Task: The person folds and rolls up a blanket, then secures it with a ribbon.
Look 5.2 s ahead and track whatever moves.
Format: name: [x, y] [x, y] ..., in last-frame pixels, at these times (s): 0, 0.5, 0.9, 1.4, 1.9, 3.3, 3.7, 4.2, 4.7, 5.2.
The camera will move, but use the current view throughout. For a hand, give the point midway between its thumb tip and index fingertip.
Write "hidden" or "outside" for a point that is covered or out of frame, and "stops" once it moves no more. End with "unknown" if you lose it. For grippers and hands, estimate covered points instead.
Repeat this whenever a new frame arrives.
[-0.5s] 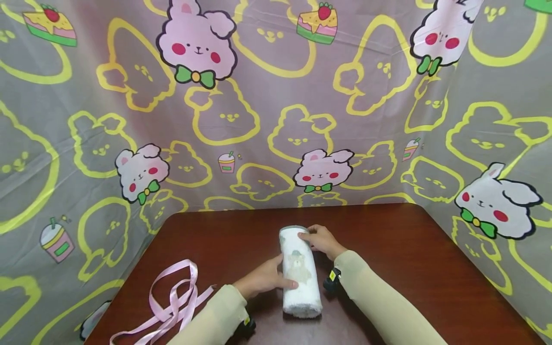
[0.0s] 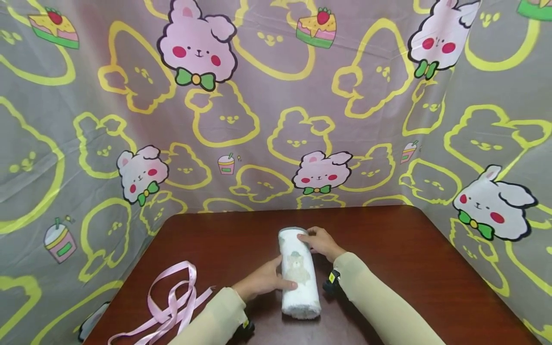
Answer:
pink satin ribbon: [170, 306] [170, 306] [170, 306] [174, 305] [189, 296] [244, 250] [246, 241] [257, 233] [269, 230] [284, 221]
left hand: [291, 269] [269, 270] [223, 274] [172, 284] [194, 288] [240, 244] [224, 241] [202, 243] [185, 241] [191, 236]
right hand: [301, 235] [309, 236] [300, 241] [267, 246] [258, 253] [259, 235] [278, 226] [310, 215] [343, 211] [372, 209]

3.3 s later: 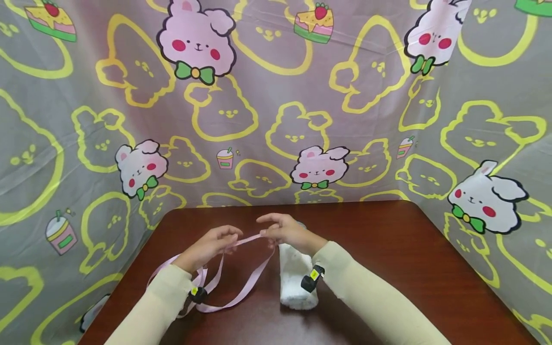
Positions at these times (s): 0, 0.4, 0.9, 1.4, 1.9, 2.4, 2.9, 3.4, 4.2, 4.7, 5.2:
pink satin ribbon: [243, 241] [244, 232] [256, 224] [267, 222] [282, 214] [292, 214] [297, 213] [297, 226] [298, 232] stops
left hand: [239, 238] [223, 235] [202, 237] [185, 235] [190, 231] [192, 233] [193, 235] [194, 242] [225, 263] [228, 268] [221, 249]
right hand: [258, 229] [276, 220] [308, 210] [340, 206] [369, 204] [393, 200] [409, 191] [411, 208] [383, 229] [350, 242] [354, 235]

